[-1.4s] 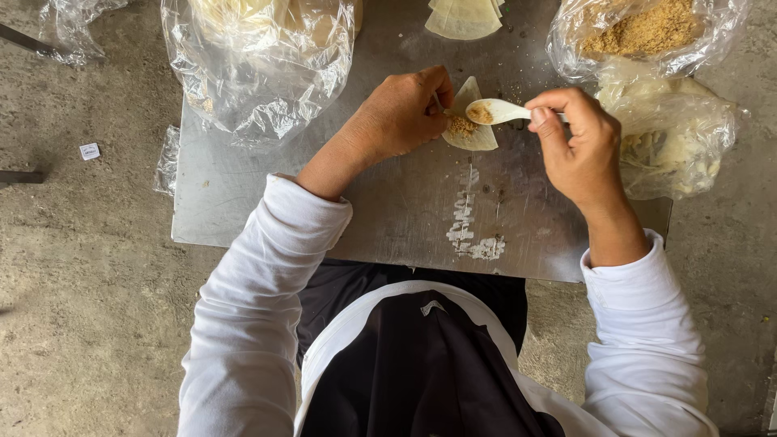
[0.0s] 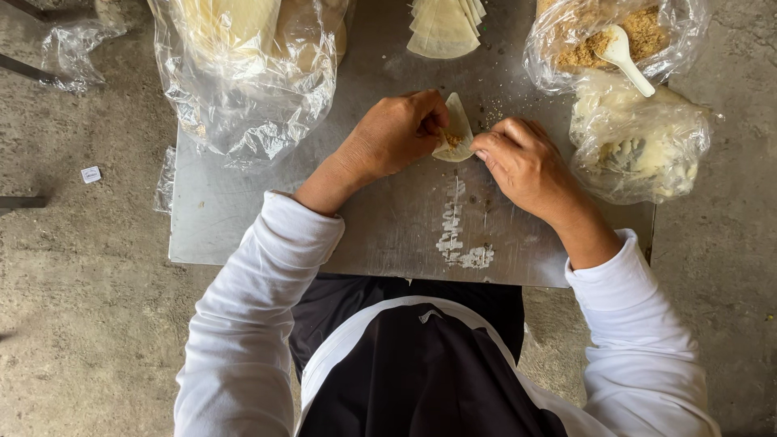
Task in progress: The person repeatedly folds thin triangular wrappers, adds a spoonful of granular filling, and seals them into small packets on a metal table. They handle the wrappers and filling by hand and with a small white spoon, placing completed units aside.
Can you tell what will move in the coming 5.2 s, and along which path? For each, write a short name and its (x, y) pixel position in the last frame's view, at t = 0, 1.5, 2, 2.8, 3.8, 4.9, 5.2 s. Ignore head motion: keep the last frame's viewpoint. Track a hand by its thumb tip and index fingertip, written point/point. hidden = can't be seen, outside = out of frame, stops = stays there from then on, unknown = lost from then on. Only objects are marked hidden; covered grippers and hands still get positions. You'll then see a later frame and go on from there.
left hand: (433, 136)/(437, 121) (440, 151)/(443, 137) (446, 148)/(444, 134) (450, 138)/(445, 131) (440, 139)/(437, 129) (440, 117)/(434, 111) (445, 121)/(437, 113)
right hand: (480, 155)/(477, 146) (453, 168)/(458, 153) (449, 168)/(458, 147) (462, 145)/(467, 138) (452, 146)/(458, 143) (455, 141)/(460, 131) (456, 129)/(459, 121)

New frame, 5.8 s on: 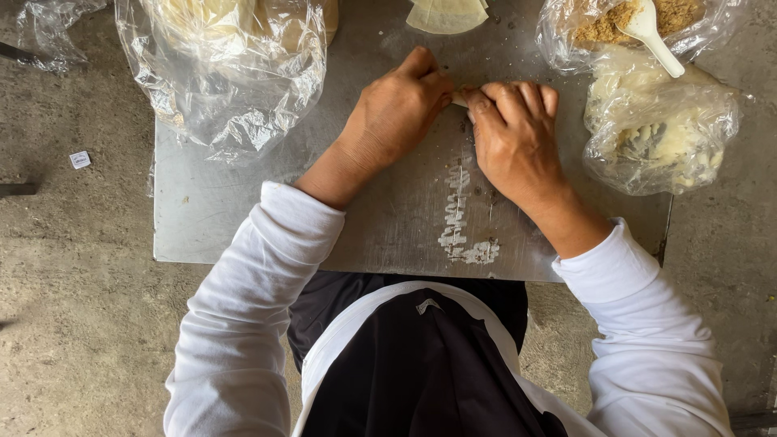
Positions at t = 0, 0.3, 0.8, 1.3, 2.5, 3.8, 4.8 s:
thin triangular pastry wrapper: (459, 97) (459, 87) (472, 82) (683, 147) hidden outside hidden
left hand: (450, 96)/(448, 83) (437, 83)/(453, 61) (457, 84)/(454, 70) (427, 46)/(420, 36) (415, 9)/outside (419, 1)/outside (415, 126)/(407, 104)
right hand: (468, 108)/(467, 93) (464, 113)/(472, 81) (470, 101)/(479, 69) (669, 169)/(677, 164) outside outside (657, 53)/(681, 41)

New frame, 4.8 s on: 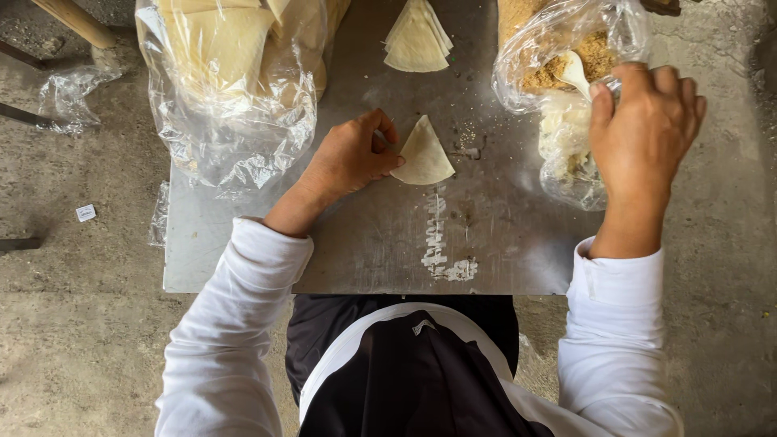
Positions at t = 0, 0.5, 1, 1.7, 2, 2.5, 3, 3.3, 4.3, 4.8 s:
small white plastic spoon: (579, 76) (571, 81) (582, 77) (584, 83) (593, 90) (471, 154) (453, 155) (456, 153) (582, 73) (582, 73)
left hand: (398, 163)/(390, 144) (396, 165)/(393, 148) (397, 168)/(395, 150) (396, 169)/(392, 148) (396, 170)/(393, 150) (398, 170)/(395, 152) (400, 168)/(394, 150) (399, 167)/(394, 150) (407, 162)/(407, 152) (409, 169)/(405, 151)
right hand: (598, 93)/(614, 83) (563, 103)/(579, 79) (608, 72)/(604, 76) (600, 85)/(596, 83) (615, 98)/(612, 91) (494, 155)/(492, 148) (476, 159)/(477, 151) (481, 156)/(482, 150) (540, 122)/(545, 105) (456, 177)/(447, 170)

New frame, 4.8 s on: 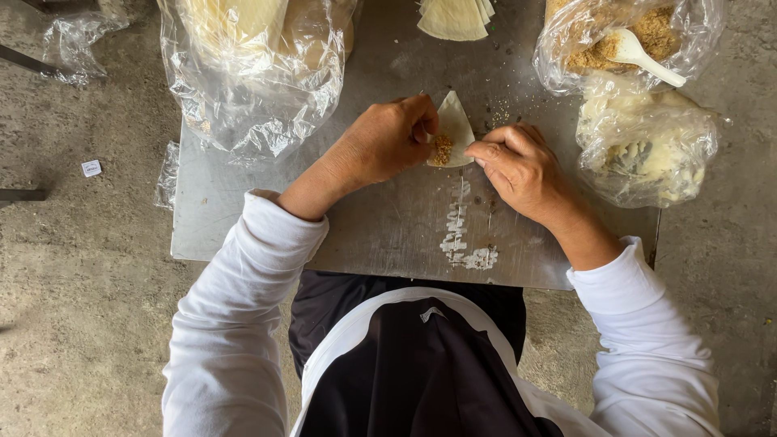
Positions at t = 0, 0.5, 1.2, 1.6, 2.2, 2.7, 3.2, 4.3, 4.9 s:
left hand: (431, 147)/(428, 127) (426, 151)/(429, 131) (421, 135)/(418, 129) (440, 138)/(440, 130) (435, 147)/(437, 135) (438, 169)/(446, 145) (443, 162)/(447, 144) (450, 148)/(443, 135) (448, 135)/(439, 128)
right hand: (479, 160)/(472, 152) (486, 144)/(488, 142) (482, 149)/(482, 147) (477, 148)/(478, 137) (453, 153)/(456, 145) (459, 162)/(457, 147) (461, 158)/(458, 148) (454, 153)/(461, 147) (452, 148)/(461, 136)

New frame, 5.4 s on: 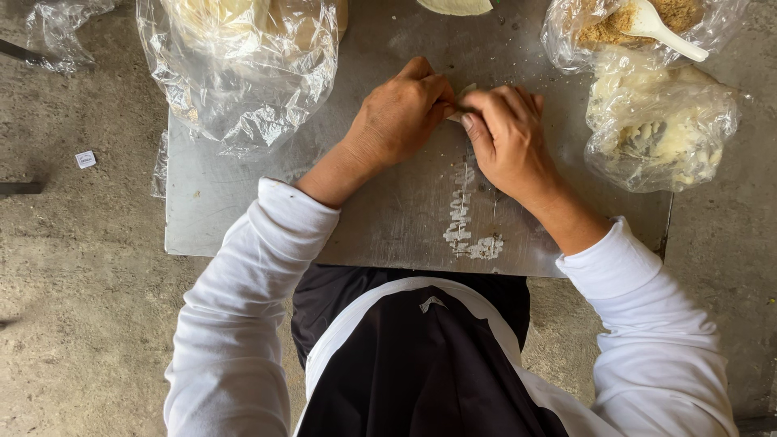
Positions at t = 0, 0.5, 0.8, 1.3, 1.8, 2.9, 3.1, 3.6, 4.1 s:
left hand: (451, 109)/(443, 100) (455, 108)/(444, 100) (454, 98)/(448, 88) (448, 106)/(447, 91) (443, 103)/(444, 81) (438, 172)/(451, 72) (437, 155)/(444, 63) (418, 75)/(411, 60) (403, 52)/(402, 43)
right hand: (461, 117)/(466, 108) (468, 116)/(474, 104) (470, 108)/(473, 100) (470, 116)/(473, 110) (457, 126)/(464, 88) outside (680, 247)/(672, 240) (632, 222)/(619, 216) (712, 148)/(731, 139)

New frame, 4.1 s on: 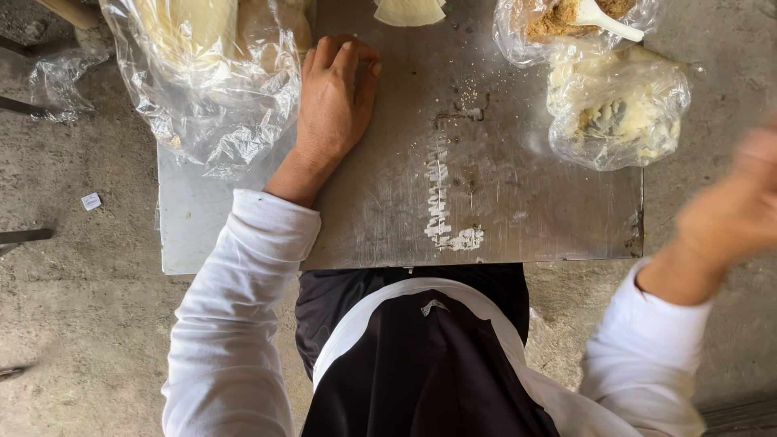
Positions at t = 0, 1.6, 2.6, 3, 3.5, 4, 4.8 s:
small white plastic spoon: (600, 18) (600, 18) (597, 19) (605, 8) (600, 10) (593, 25) (534, 82)
left hand: (371, 66)/(369, 58) (405, 74)/(406, 63) (406, 115)/(398, 99) (406, 114)/(399, 99) (406, 113)/(400, 100) (404, 114)/(400, 102) (402, 117)/(396, 103)
right hand: (673, 121)/(689, 110) outside (604, 42)/(620, 23) (619, 15)/(615, 12) (609, 17)/(600, 14) (608, 25)/(599, 30) (565, 81)/(559, 80)

